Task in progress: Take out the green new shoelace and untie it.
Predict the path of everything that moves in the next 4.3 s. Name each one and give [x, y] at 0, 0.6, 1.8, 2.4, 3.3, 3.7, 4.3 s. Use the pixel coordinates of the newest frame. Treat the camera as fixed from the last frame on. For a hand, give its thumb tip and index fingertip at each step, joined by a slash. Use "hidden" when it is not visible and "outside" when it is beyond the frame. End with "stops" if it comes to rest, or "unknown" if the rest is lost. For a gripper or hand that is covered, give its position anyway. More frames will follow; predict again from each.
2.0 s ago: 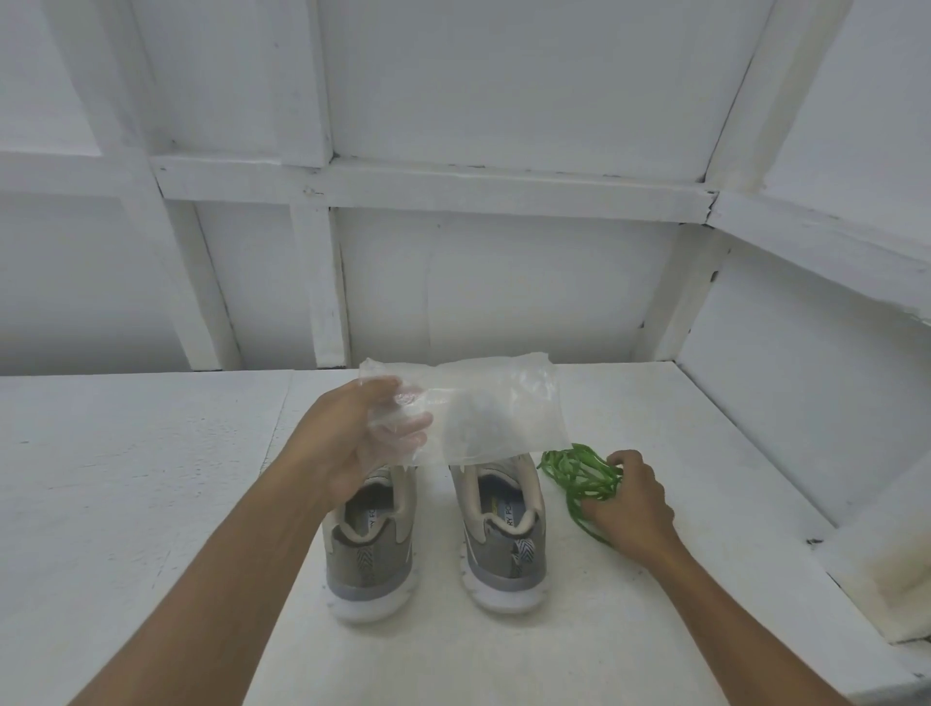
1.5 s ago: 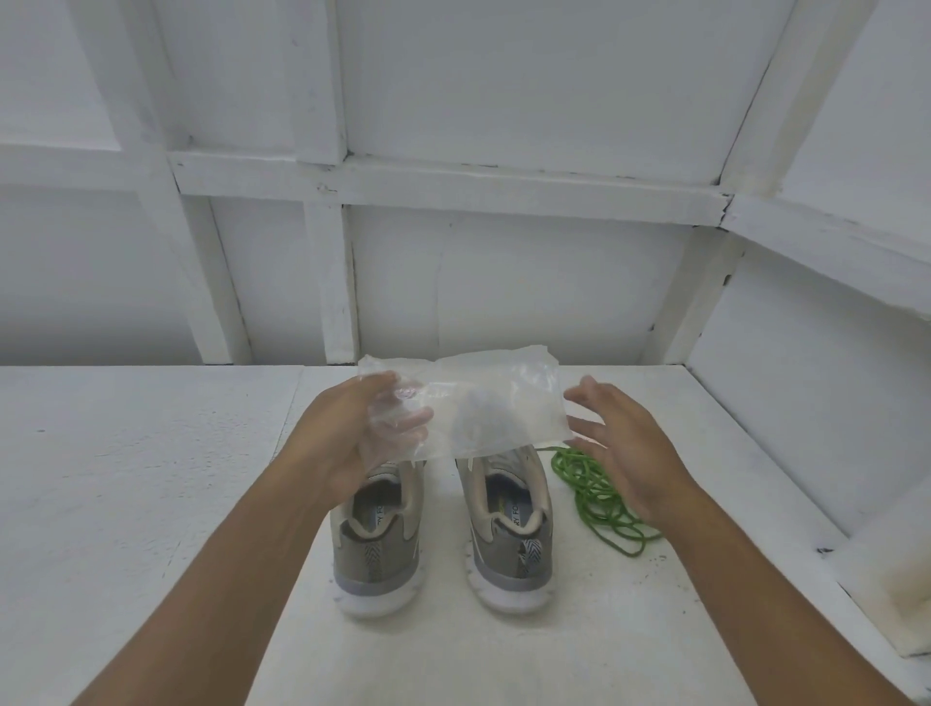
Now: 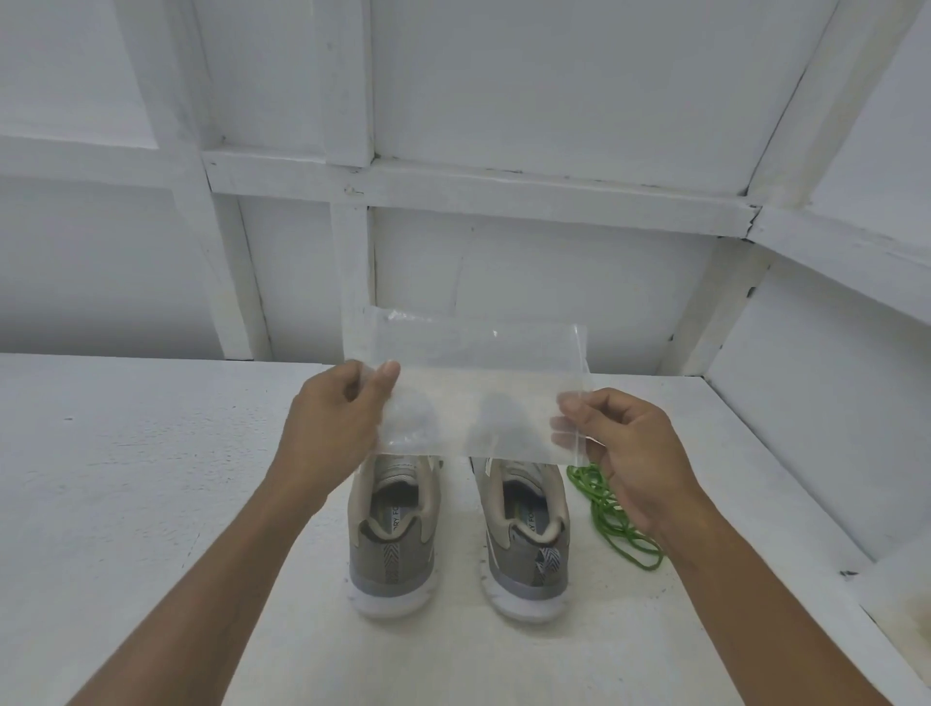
clear plastic bag: [477, 387] [469, 442] [497, 394] [502, 393] [492, 372] [484, 400] [498, 410]
left hand: [395, 354]/[381, 400] [381, 343]/[392, 376] [535, 311]/[528, 316] [548, 314]/[533, 318] [475, 290]/[462, 271] [537, 334]/[535, 328] [543, 337]/[533, 339]
right hand: [564, 404]/[557, 409] [574, 367]/[560, 401] [541, 345]/[530, 348] [539, 347]/[539, 360] [570, 340]/[560, 354] [545, 344]/[541, 354] [545, 337]/[542, 342]

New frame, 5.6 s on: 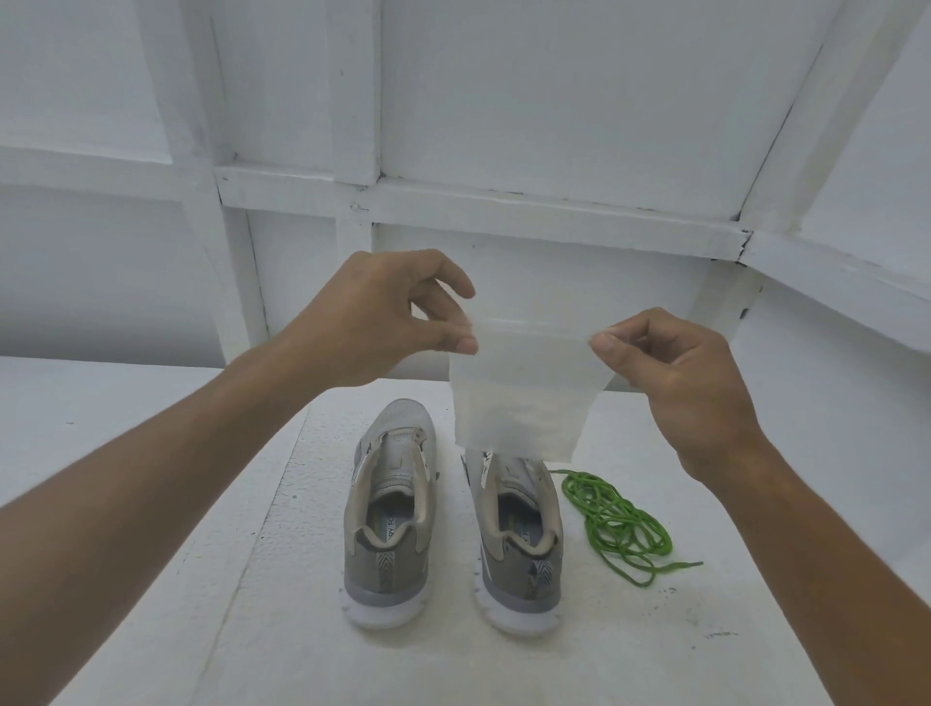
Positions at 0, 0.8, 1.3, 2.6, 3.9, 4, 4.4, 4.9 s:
clear plastic bag: [527, 386] [595, 338] [631, 395] [615, 438] stops
green shoelace: [617, 524] [617, 524] [617, 524] [617, 524] [641, 396] [659, 400] [638, 387] [626, 339]
left hand: [478, 343]/[470, 307] [519, 373]/[511, 384] [550, 401]/[540, 381] [575, 432]/[557, 415] [601, 304]/[618, 323] [575, 322]/[588, 343] [662, 381]/[663, 397] [632, 255]/[661, 268]
right hand: [593, 334]/[598, 347] [669, 343]/[671, 342] [669, 405]/[679, 401] [636, 449]/[641, 438] [638, 456]/[635, 474] [660, 420]/[655, 438] [690, 334]/[684, 346] [634, 427]/[628, 453]

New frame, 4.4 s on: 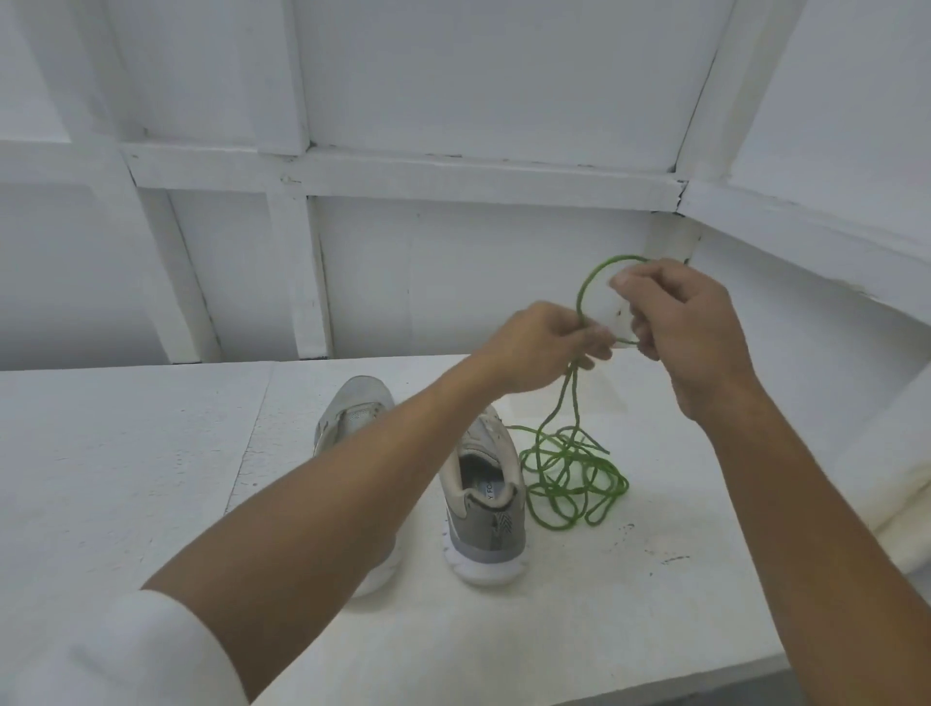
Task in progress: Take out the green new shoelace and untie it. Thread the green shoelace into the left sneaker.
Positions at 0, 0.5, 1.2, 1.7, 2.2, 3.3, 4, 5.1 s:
green shoelace: [579, 335] [564, 289] [584, 351] [563, 302] [539, 342] [390, 334] [422, 403] [412, 404]
left hand: [602, 328]/[605, 344] [561, 203]/[589, 214] [605, 344]/[606, 363] [580, 224]/[586, 244] [517, 306]/[521, 322] [364, 260]/[378, 281] [396, 387]/[406, 383] [401, 376]/[402, 376]
right hand: [622, 277]/[617, 289] [582, 376]/[578, 402] [607, 271]/[591, 280] [521, 416]/[524, 419] [560, 217]/[538, 254] [461, 395]/[469, 408] [450, 403]/[468, 411] [471, 422]/[490, 391]

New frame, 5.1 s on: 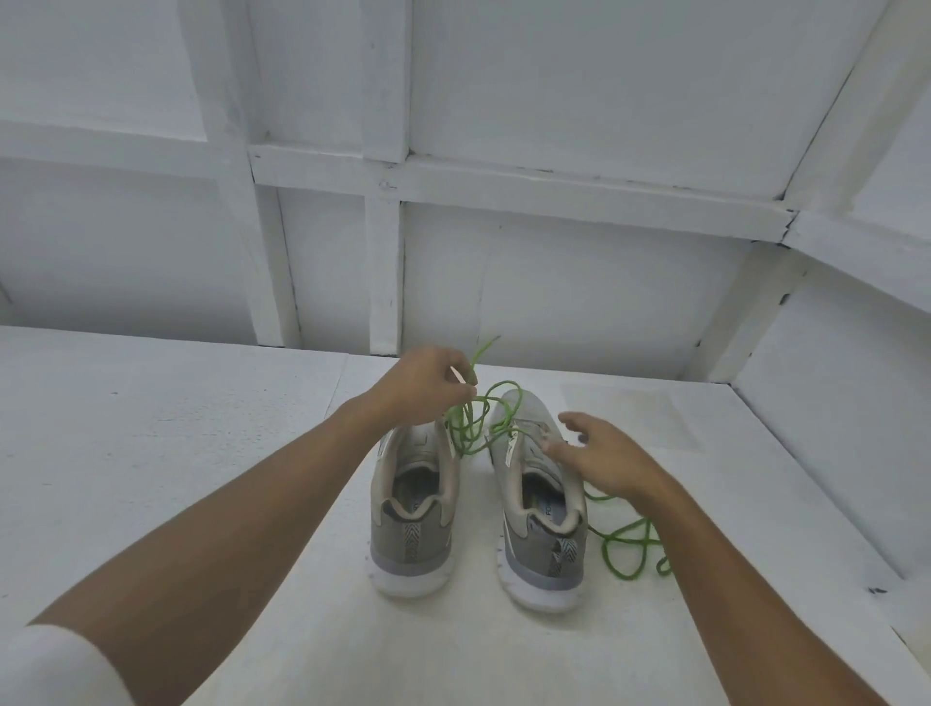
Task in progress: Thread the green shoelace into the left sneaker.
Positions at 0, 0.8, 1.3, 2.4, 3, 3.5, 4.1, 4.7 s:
green shoelace: [480, 413] [488, 418] [491, 425] [482, 433] [480, 445] [481, 446] [482, 449] [483, 460]
left hand: [474, 385]/[474, 385] [477, 397]/[474, 400] [495, 408]/[492, 411] [422, 418]/[411, 413] [419, 399]/[427, 400] [431, 413]/[430, 410] [436, 415]/[435, 409] [431, 414]/[417, 405]
right hand: [539, 441]/[559, 411] [581, 449]/[561, 435] [496, 358]/[492, 366] [502, 400]/[513, 395] [465, 397]/[462, 393] [464, 397]/[459, 404] [458, 397]/[456, 403] [457, 409]/[450, 414]

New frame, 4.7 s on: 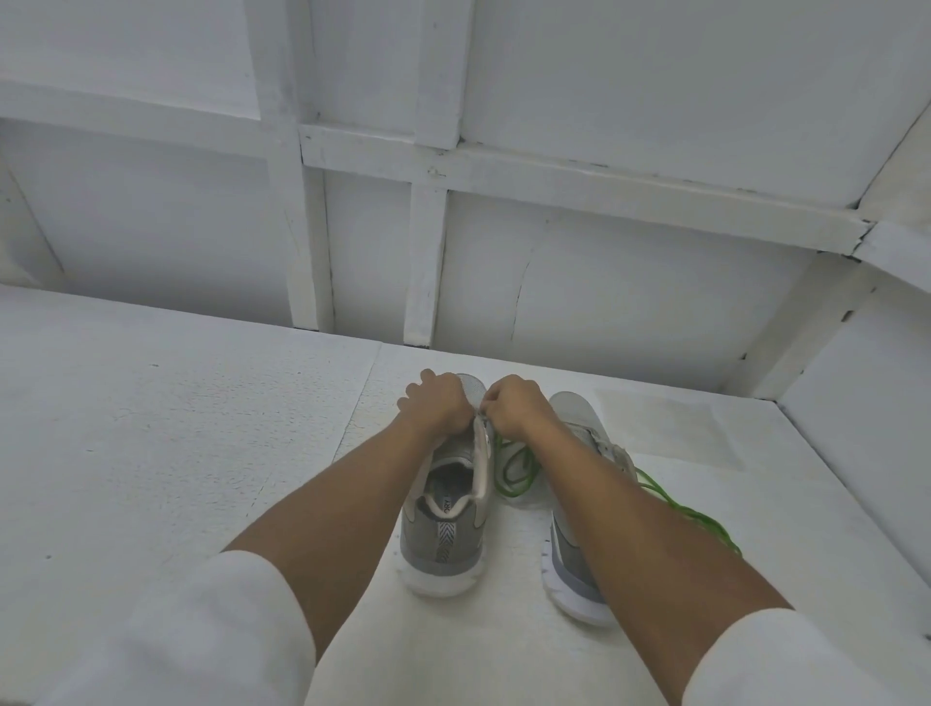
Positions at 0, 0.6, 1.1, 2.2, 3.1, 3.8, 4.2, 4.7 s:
green shoelace: [515, 461] [506, 442] [508, 463] [506, 458] [459, 405] [463, 406] [458, 406] [444, 403]
left hand: [464, 410]/[450, 400] [445, 346]/[440, 361] [446, 406]/[427, 421] [427, 406]/[425, 420] [337, 320]/[344, 316] [374, 363]/[371, 365] [397, 374]/[406, 340] [354, 316]/[350, 312]
right hand: [492, 407]/[483, 412] [464, 363]/[457, 362] [470, 402]/[460, 406] [462, 413]/[458, 411] [491, 428]/[502, 425] [509, 435]/[515, 431] stops

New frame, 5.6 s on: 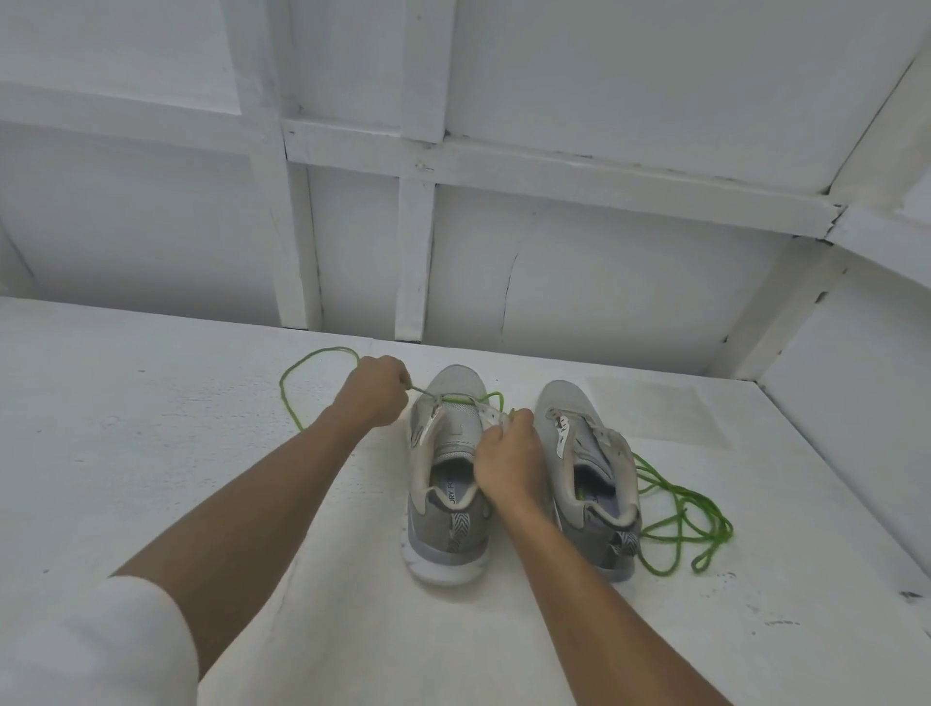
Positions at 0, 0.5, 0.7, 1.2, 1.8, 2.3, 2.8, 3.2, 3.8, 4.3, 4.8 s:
green shoelace: [439, 397] [439, 397] [450, 397] [445, 399] [369, 374] [370, 375] [373, 373] [467, 401] [478, 403] [498, 386] [493, 400]
left hand: [396, 386]/[406, 388] [437, 346]/[438, 354] [467, 368]/[468, 372] [416, 388]/[417, 391] [461, 402]/[464, 399] [467, 406]/[467, 403] [479, 408]/[475, 403] [462, 400]/[447, 396] [424, 407]/[425, 413] [423, 410]/[419, 416] [420, 409]/[417, 417]
right hand: [506, 423]/[508, 425] [482, 415]/[489, 411] [478, 403]/[479, 409] [494, 418]/[483, 418] [494, 425]/[486, 420] [494, 426]/[481, 421] [493, 418]/[485, 415] [492, 403]/[479, 410] [489, 370]/[477, 365] [567, 254]/[563, 252] [537, 339]/[529, 349]

